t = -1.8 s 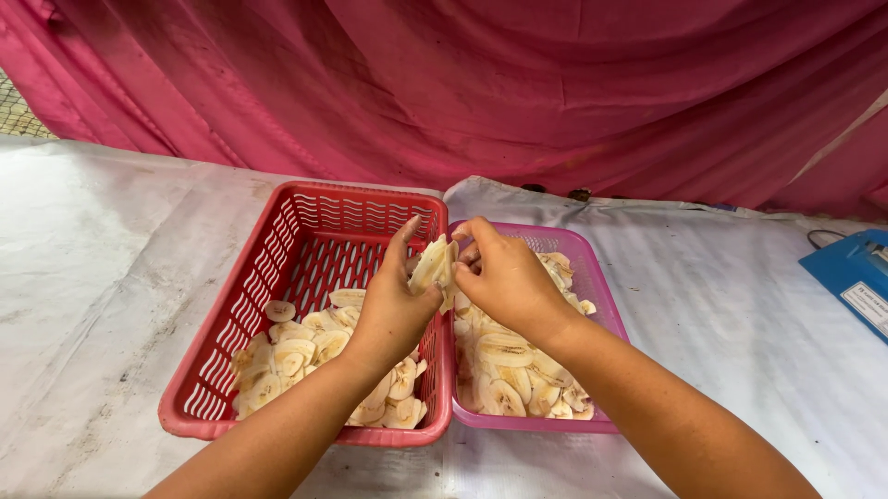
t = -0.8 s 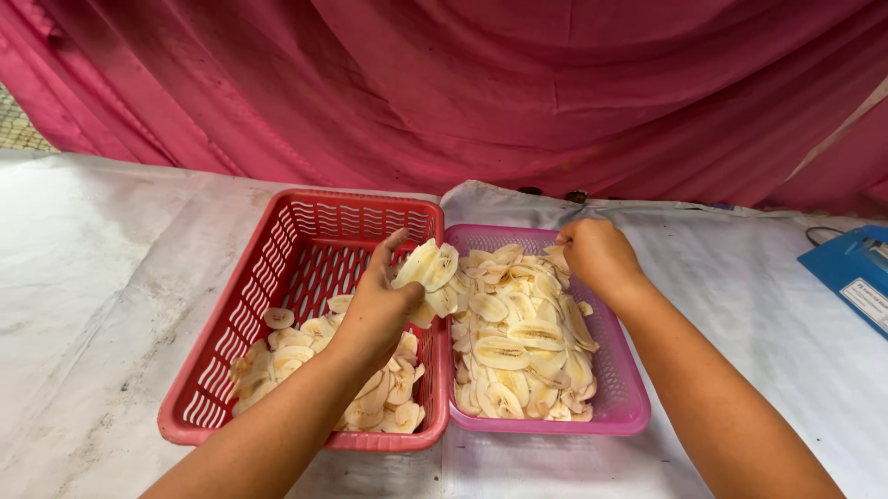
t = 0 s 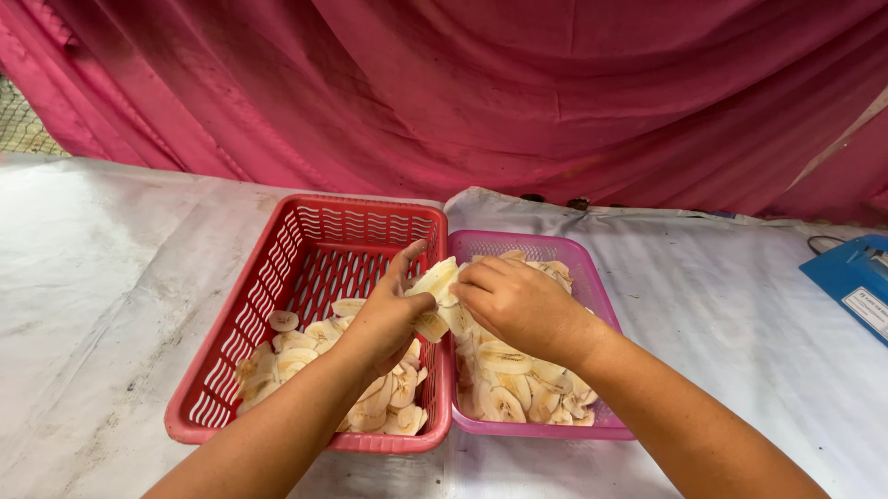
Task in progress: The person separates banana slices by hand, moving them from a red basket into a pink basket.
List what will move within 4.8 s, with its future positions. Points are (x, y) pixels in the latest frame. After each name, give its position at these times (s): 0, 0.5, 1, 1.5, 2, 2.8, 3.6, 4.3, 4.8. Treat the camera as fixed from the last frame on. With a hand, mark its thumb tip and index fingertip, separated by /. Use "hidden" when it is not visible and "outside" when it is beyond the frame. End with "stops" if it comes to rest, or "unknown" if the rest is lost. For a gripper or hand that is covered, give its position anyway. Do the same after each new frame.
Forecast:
left hand: (433, 302)/(425, 242) (437, 304)/(428, 242) (436, 310)/(431, 245) (438, 312)/(431, 245) (436, 312)/(432, 245) (435, 316)/(438, 255) (433, 315)/(433, 253) (435, 302)/(424, 248) (437, 307)/(424, 248)
right hand: (470, 305)/(458, 290) (479, 269)/(471, 265) (552, 238)/(549, 234) (528, 283)/(499, 268) (495, 270)/(504, 279) (474, 323)/(458, 304) (504, 223)/(500, 220) (467, 312)/(447, 294) (497, 224)/(490, 214)

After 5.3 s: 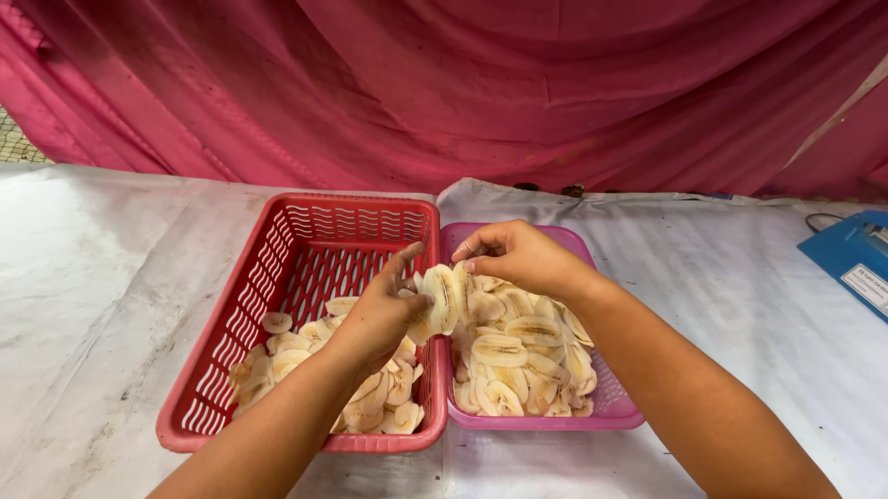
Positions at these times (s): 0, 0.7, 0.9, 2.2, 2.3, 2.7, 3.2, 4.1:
bunch of banana slices: (438, 299) (432, 292) (429, 290) (415, 293) (415, 293) (418, 296) hidden hidden
banana slice: (461, 287) (474, 256) (481, 247) hidden hidden hidden hidden hidden
banana slice: hidden hidden hidden (494, 289) (485, 261) hidden hidden hidden
banana slice: hidden hidden hidden hidden hidden (426, 267) (455, 228) hidden
banana slice: hidden hidden hidden hidden hidden hidden (415, 299) (434, 212)
left hand: (430, 300)/(421, 244) (426, 296)/(422, 238) (418, 294)/(416, 237) (407, 262)/(409, 233) (407, 263)/(407, 233) (407, 256)/(413, 226) (398, 240)/(410, 221) (395, 143)/(402, 114)
right hand: (466, 267)/(457, 258) (491, 237)/(481, 231) (499, 232)/(491, 223) (510, 265)/(502, 255) (511, 239)/(505, 231) (481, 243)/(482, 232) (472, 237)/(466, 232) (458, 219)/(451, 214)

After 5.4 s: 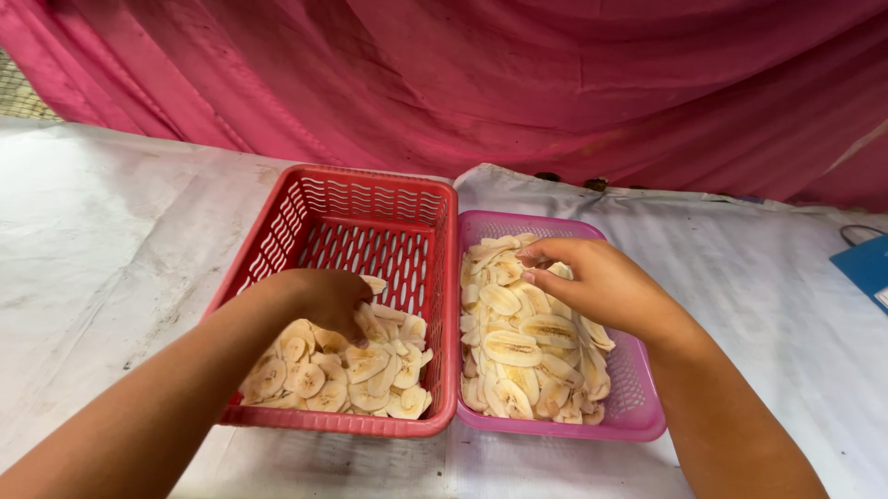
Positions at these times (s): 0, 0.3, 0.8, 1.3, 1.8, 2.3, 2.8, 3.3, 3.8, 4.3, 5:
bunch of banana slices: hidden (329, 348) (339, 280) (465, 236) (491, 240) (445, 214) (454, 219) (458, 220) (454, 217) (462, 225) (473, 252)
left hand: (360, 350)/(366, 302) (346, 362)/(347, 333) (345, 285)/(349, 269) (453, 211)/(462, 217) (486, 237)/(496, 223) (423, 207)/(436, 188) (436, 213)/(449, 192) (447, 220)/(463, 202) (434, 211)/(449, 190) (441, 216)/(467, 201) (456, 234)/(480, 229)
right hand: (530, 276)/(520, 255) (568, 262)/(552, 245) (603, 261)/(583, 239) (531, 278)/(520, 242) (535, 262)/(524, 246) (537, 237)/(526, 228) (483, 228)/(477, 210) (475, 241)/(465, 220) (518, 202)/(510, 190) (483, 268)/(461, 246) (498, 288)/(480, 266)

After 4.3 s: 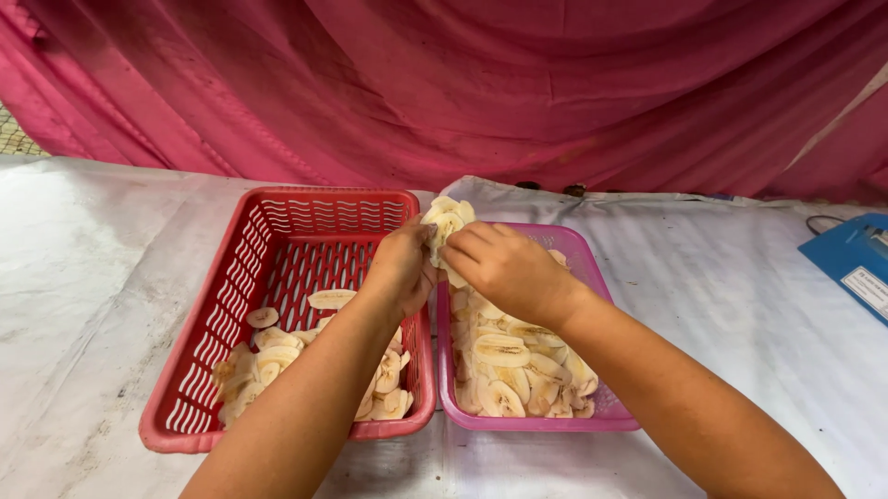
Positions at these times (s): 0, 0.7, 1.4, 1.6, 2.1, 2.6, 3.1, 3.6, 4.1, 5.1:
bunch of banana slices: (447, 233) (459, 258) (462, 263) (468, 270) (468, 270) (481, 267) (421, 252) (452, 283) (459, 306) (454, 306)
banana slice: hidden hidden hidden hidden hidden (518, 225) (513, 313) hidden hidden hidden
left hand: (427, 225)/(451, 210) (442, 242)/(465, 235) (446, 251)/(465, 244) (452, 250)/(474, 244) (450, 251)/(473, 249) (462, 239)/(486, 227) (398, 237)/(420, 229) (441, 277)/(455, 259) (454, 299)/(473, 283) (452, 296)/(466, 277)
right hand: (468, 271)/(446, 251) (483, 288)/(466, 268) (486, 293)/(463, 273) (484, 281)/(462, 263) (488, 295)/(468, 278) (543, 212)/(529, 202) (526, 278)/(520, 267) (491, 287)/(473, 263) (498, 313)/(500, 298) (485, 293)/(469, 274)

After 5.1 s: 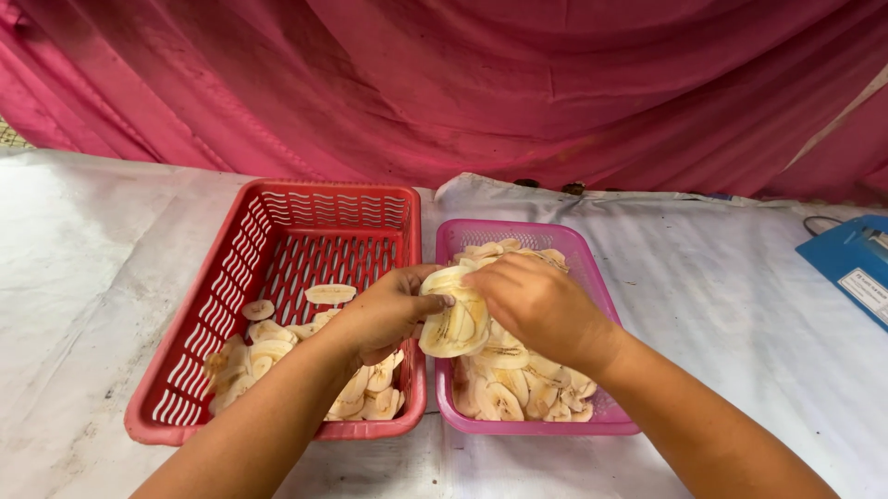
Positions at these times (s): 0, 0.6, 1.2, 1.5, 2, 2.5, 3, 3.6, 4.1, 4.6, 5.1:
bunch of banana slices: (454, 310) (455, 299) (443, 272) (432, 248) (427, 246) (427, 244) (420, 248) (436, 256) (430, 255) (422, 250) (435, 265)
banana slice: hidden hidden hidden hidden hidden (428, 277) (497, 340) hidden hidden hidden hidden
banana slice: hidden hidden hidden hidden hidden hidden hidden hidden (425, 273) (442, 271) (543, 373)
left hand: (452, 300)/(466, 280) (447, 296)/(464, 275) (435, 260)/(453, 248) (418, 244)/(433, 227) (414, 240)/(429, 221) (413, 241)/(426, 222) (399, 238)/(413, 221) (418, 246)/(430, 228) (410, 246)/(425, 224) (400, 243)/(416, 224) (425, 255)/(430, 230)
right hand: (487, 298)/(471, 279) (528, 295)/(516, 285) (452, 303)/(460, 282) (448, 285)/(452, 266) (438, 275)/(441, 267) (439, 274)/(442, 274) (517, 328)/(523, 325) (488, 297)/(487, 283) (439, 281)/(450, 270) (462, 279)/(464, 273) (557, 361)/(547, 350)

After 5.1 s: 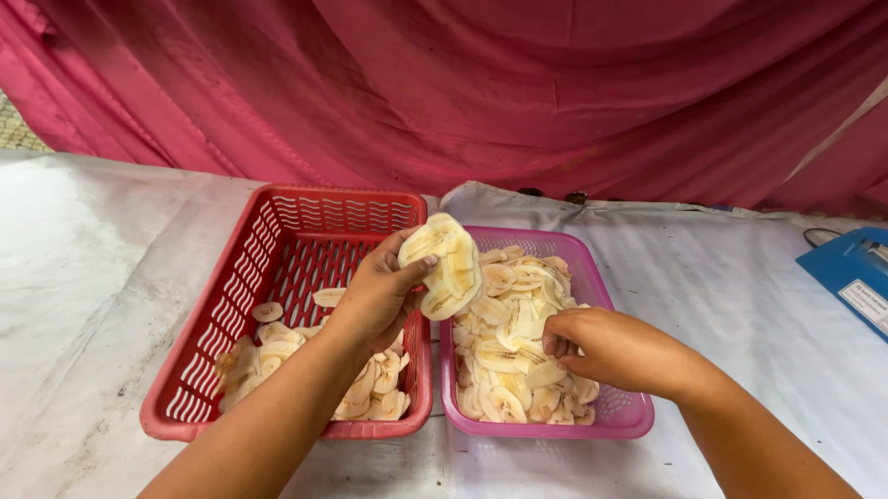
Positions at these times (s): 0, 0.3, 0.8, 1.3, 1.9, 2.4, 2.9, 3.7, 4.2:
bunch of banana slices: (443, 266) (448, 272) (451, 277) (450, 275) (449, 277) (456, 293) (447, 283) stops
left hand: (433, 256)/(438, 232) (436, 261)/(443, 237) (440, 271)/(448, 246) (440, 265)/(451, 247) (442, 265)/(455, 253) (450, 279)/(464, 266) (435, 264)/(449, 254) (451, 304)/(448, 242) (448, 300)/(445, 243)
right hand: (561, 361)/(551, 350) (493, 308)/(490, 284) (491, 285)/(484, 269) (476, 266)/(474, 242) (488, 275)/(484, 248) (481, 295)/(488, 279) (517, 325)/(522, 316) (488, 310)/(481, 293) (551, 363)/(546, 352)

